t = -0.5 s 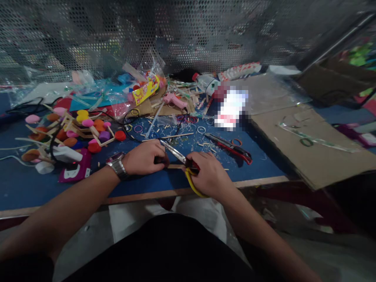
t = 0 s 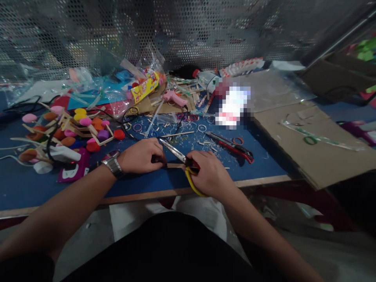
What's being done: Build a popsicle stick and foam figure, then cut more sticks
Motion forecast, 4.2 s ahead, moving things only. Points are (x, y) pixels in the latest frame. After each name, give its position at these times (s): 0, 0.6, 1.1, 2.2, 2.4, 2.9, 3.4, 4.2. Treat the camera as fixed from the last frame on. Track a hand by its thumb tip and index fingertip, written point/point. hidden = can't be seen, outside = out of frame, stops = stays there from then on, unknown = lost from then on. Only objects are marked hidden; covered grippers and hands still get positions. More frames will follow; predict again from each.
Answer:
yellow-handled scissors: (186, 162) (186, 162) (207, 139) (234, 147) (233, 145) (221, 141) (225, 144) (218, 142)
red and black utility knife: (237, 150) (237, 150) (237, 150) (237, 150) hidden hidden hidden (230, 161)
left hand: (164, 163)/(165, 166) (164, 174)/(161, 171) (174, 168)/(175, 167) (170, 168)/(172, 173) (170, 168)/(172, 173) (171, 168)/(172, 173) (170, 169)/(173, 172) (172, 169)/(174, 170)
right hand: (187, 166)/(185, 164) (188, 166)/(185, 163) (201, 144)/(202, 137) (238, 142)/(240, 142) (231, 147)/(226, 151) (229, 144)/(222, 145) (225, 145)/(222, 146) (214, 166)/(213, 154)

